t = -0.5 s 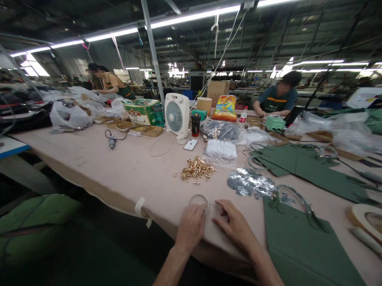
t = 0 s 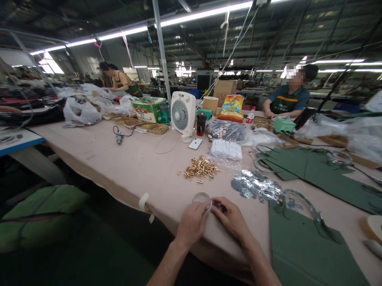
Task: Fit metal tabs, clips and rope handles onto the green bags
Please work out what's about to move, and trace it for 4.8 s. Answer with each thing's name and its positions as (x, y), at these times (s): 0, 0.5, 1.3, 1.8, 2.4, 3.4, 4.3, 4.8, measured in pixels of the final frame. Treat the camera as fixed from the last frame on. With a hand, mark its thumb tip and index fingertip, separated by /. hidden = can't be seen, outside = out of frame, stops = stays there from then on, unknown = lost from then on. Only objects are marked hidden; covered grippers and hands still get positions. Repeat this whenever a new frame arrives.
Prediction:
thin white tape roll: (202, 202) (202, 203) (202, 203) (200, 200) (180, 185) hidden (184, 184) (184, 184)
left hand: (207, 212)/(211, 204) (208, 215)/(219, 210) (215, 212)/(217, 213) (213, 212)/(214, 214) (187, 192)/(193, 191) (218, 178)/(218, 176) (308, 228)/(304, 223) (307, 228)/(306, 225)
right hand: (214, 207)/(211, 201) (222, 217)/(218, 218) (220, 216)/(216, 214) (217, 222)/(214, 225) (237, 208)/(237, 208) (248, 205)/(246, 207) (322, 230)/(313, 222) (316, 228)/(308, 219)

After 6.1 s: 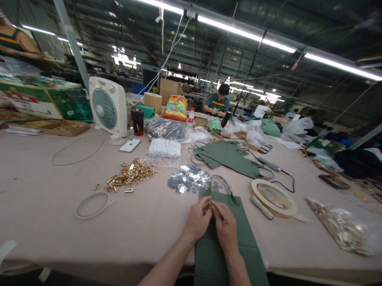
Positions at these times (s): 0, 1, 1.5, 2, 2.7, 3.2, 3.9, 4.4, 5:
gold metal clip: (211, 206) (222, 209) (226, 211) (218, 207) (218, 208) (219, 208) (219, 211) (220, 212) (223, 214)
left hand: (211, 209)/(213, 199) (218, 214)/(217, 201) (222, 217)/(225, 204) (217, 209)/(221, 203) (216, 208)/(218, 203) (219, 210)/(221, 204) (220, 211)/(220, 207) (222, 214)/(223, 209) (224, 216)/(227, 213)
right hand: (214, 208)/(209, 203) (226, 205)/(221, 204) (227, 208)/(225, 209) unknown

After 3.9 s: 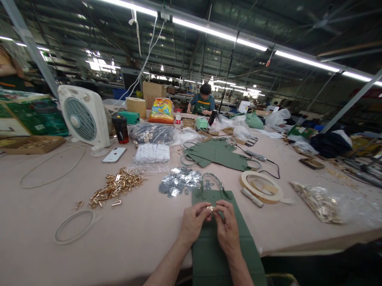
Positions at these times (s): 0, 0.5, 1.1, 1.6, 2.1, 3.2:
gold metal clip: (211, 209) (212, 210) (215, 211) (216, 212) (225, 196) (219, 196)
left hand: (211, 209)/(211, 205) (213, 211)/(214, 206) (215, 213)/(218, 209) (213, 214)/(218, 207) (200, 208)/(192, 191) (201, 212)/(208, 205)
right hand: (217, 211)/(213, 211) (217, 209)/(213, 208) (220, 208)/(215, 208) (219, 209)/(212, 207) (224, 198)/(224, 192) (221, 196)/(220, 193)

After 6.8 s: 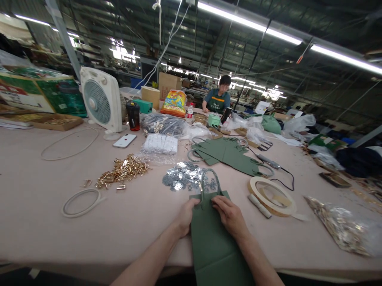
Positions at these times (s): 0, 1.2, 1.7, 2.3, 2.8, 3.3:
right hand: (216, 205)/(209, 199) (217, 207)/(210, 200) (219, 208)/(209, 201) (223, 210)/(210, 201) (221, 213)/(207, 202) (222, 215)/(216, 203)

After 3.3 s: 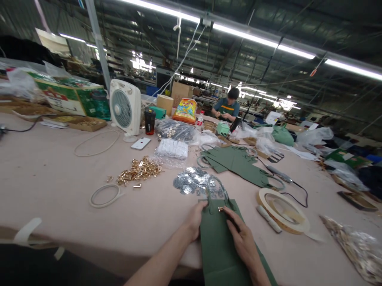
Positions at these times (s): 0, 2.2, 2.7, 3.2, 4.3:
green bag with handles: (230, 245) (229, 242) (230, 250) (228, 247) (221, 237)
small gold metal fitting: hidden (138, 185) (213, 206) (207, 209) (203, 213)
left hand: (210, 203)/(217, 206) (197, 196)/(202, 198) (198, 198)/(203, 196) (198, 199)/(204, 197) (198, 203)/(204, 204)
right hand: (232, 223)/(227, 210) (143, 188)/(145, 188) (213, 208)/(214, 206) (206, 213)/(207, 210) (203, 219)/(203, 213)

